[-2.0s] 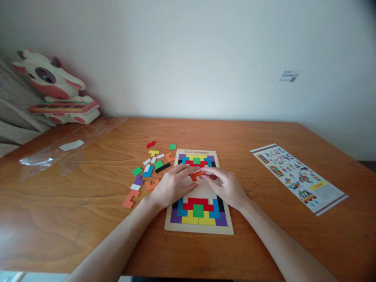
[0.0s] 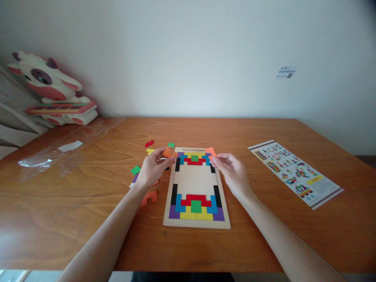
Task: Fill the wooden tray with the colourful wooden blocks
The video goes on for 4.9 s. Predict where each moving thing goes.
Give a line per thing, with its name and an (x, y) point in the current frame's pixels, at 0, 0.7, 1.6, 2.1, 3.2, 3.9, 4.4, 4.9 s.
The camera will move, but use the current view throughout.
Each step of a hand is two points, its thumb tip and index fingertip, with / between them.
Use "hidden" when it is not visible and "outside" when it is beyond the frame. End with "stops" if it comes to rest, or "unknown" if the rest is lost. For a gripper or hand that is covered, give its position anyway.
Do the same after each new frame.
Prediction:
orange U-shaped block: (210, 152) (197, 166) (196, 167) (195, 166) (198, 170) (196, 172) (196, 176) (195, 168)
orange U-shaped block: (169, 153) (194, 174) (198, 177) (196, 175) (200, 178) (200, 179) (197, 181) (196, 174)
left hand: (176, 158)/(172, 150) (203, 182)/(197, 172) (199, 171)/(197, 175) (197, 168)/(196, 174) (193, 172)/(191, 167) (192, 181)/(196, 180) (190, 180)/(196, 179) (190, 178)/(194, 173)
right hand: (213, 159)/(216, 157) (202, 170)/(202, 169) (201, 172)/(201, 169) (200, 173)/(200, 168) (202, 173)/(201, 167) (202, 184)/(198, 181) (201, 183)/(194, 182) (201, 176)/(193, 176)

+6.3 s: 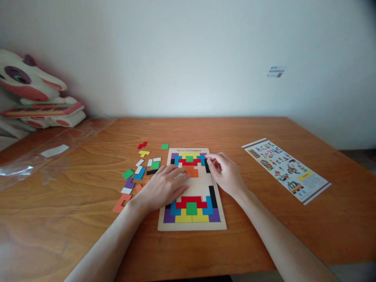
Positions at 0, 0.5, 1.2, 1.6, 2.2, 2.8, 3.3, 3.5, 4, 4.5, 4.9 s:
orange U-shaped block: (139, 187) (139, 187) (142, 186) (138, 166) (128, 154) (136, 155) (183, 160) (183, 164) (182, 167) stops
orange U-shaped block: hidden (142, 203) (142, 203) (141, 203) (139, 203) (180, 156) (191, 168) (185, 173) stops
left hand: (185, 184)/(189, 178) (143, 164)/(141, 164) (138, 189)/(148, 181) (149, 170)/(148, 169) (145, 152)/(145, 151) (152, 153)/(148, 152) (179, 161)/(181, 158) (182, 166)/(184, 161) (182, 167)/(184, 164) (183, 170)/(185, 165) (181, 168)/(182, 165)
right hand: (210, 161)/(205, 159) (208, 163)/(204, 160) (201, 167)/(196, 165) (135, 216)/(138, 211) (139, 215)/(141, 198) (172, 162)/(170, 157) (193, 161)/(192, 160) (188, 170)/(185, 167) (190, 168)/(189, 166) (191, 169)/(190, 166) (191, 167)/(191, 162)

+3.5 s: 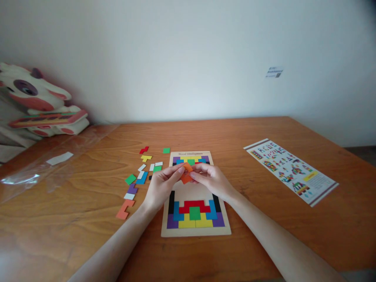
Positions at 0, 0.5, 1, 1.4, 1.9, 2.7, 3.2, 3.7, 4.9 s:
orange U-shaped block: (184, 169) (184, 171) (185, 172) (182, 171) (175, 166) (188, 182) (191, 186) stops
orange U-shaped block: (187, 177) (189, 177) (190, 177) (189, 175) (185, 169) (195, 189) (198, 194) (198, 201) (197, 198)
left hand: (184, 170)/(186, 164) (183, 171)/(186, 168) (185, 174)/(187, 169) (183, 172)/(184, 169) (177, 168)/(175, 162) (191, 183)/(189, 180) (188, 189)/(192, 187) (188, 197)/(195, 195) (188, 194)/(189, 190)
right hand: (190, 174)/(187, 171) (192, 172)/(191, 170) (193, 173)/(192, 170) (193, 171)/(193, 166) (219, 150)/(219, 147) (192, 188)/(192, 185) (192, 190)/(195, 188) (194, 196)/(197, 189) (195, 195)/(201, 191)

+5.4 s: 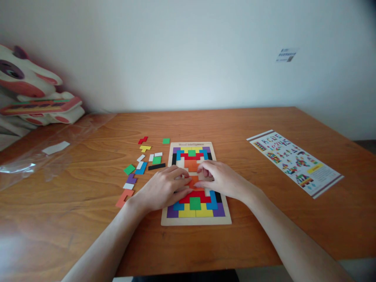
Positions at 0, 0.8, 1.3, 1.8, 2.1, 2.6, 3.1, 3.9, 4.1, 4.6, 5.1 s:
black bar block: (157, 166) (157, 166) (157, 166) (157, 166) (157, 167) (157, 169) (176, 163) (194, 172) stops
left hand: (191, 189)/(193, 185) (188, 188)/(193, 185) (188, 187)/(193, 185) (189, 188)/(193, 186) (164, 162)/(167, 159) (152, 170)/(159, 167) (166, 168)/(173, 167) (186, 183)/(187, 176) (187, 184)/(187, 181) stops
right hand: (195, 185)/(199, 176) (197, 188)/(197, 175) (196, 188)/(198, 174) (196, 189)/(198, 176) (199, 169)/(200, 170) (224, 140)/(220, 146) (210, 151)/(209, 154) (200, 169)/(200, 170) (199, 170)/(199, 171) (202, 170)/(202, 169) (201, 168)/(197, 163)

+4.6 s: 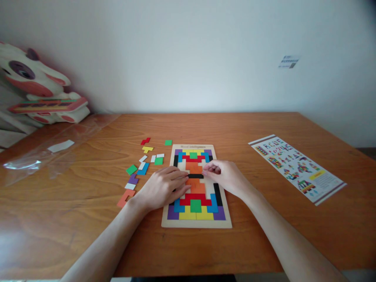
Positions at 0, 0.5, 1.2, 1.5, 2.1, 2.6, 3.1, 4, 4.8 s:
orange U-shaped block: (125, 198) (125, 198) (125, 198) (125, 198) (125, 198) (125, 198) (125, 198) hidden (144, 192)
red Z-shaped block: (145, 141) (145, 141) (145, 141) (145, 141) (145, 141) (145, 141) (151, 142) (149, 158) (147, 158)
yellow T-shaped block: (147, 149) (147, 149) (147, 149) (147, 149) (147, 149) (147, 149) (148, 154) (149, 165) (147, 168)
green square block: (168, 143) (168, 143) (168, 143) (168, 143) (168, 143) (167, 144) (155, 161) stops
green square block: (159, 161) (159, 161) (159, 161) (159, 161) (159, 161) (159, 161) (159, 161) (161, 172) (161, 171)
blue L-shaped block: (143, 170) (143, 170) (143, 170) (143, 170) hidden hidden hidden (150, 180) (150, 179)
small white rectangular block: (160, 155) (160, 155) (160, 155) (160, 155) (160, 155) (160, 155) (160, 155) (160, 167) (157, 167)
small white rectangular block: (142, 165) (142, 165) (142, 165) hidden hidden hidden hidden (149, 174) (148, 174)
left hand: (188, 186)/(190, 184) (188, 186)/(191, 184) (172, 164)/(175, 157) (135, 144)/(140, 145) (162, 168)/(160, 152) (168, 156)/(171, 147) (160, 156)/(163, 148) (143, 216)/(155, 166) (147, 198)/(154, 162)
right hand: (204, 173)/(203, 172) (202, 171)/(198, 166) (229, 144)/(230, 148) (236, 143)/(238, 158) (230, 147)/(234, 143) (228, 146)/(231, 143) (227, 146)/(229, 143) (225, 146)/(227, 144) (223, 148)/(226, 144)

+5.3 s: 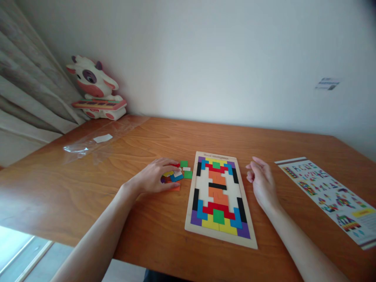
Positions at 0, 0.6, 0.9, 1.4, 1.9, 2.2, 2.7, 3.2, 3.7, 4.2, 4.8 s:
yellow T-shaped block: (169, 174) hidden hidden hidden (168, 173) (167, 171) (165, 170) stops
left hand: (177, 185)/(181, 172) (183, 184)/(188, 166) (185, 183)/(191, 179) (186, 183)/(189, 182) (168, 165)/(171, 162) (171, 173)/(173, 166) (175, 172)/(182, 167) (159, 166)/(164, 162) (163, 171)/(163, 169) (165, 170)/(168, 166) (159, 166)/(169, 164)

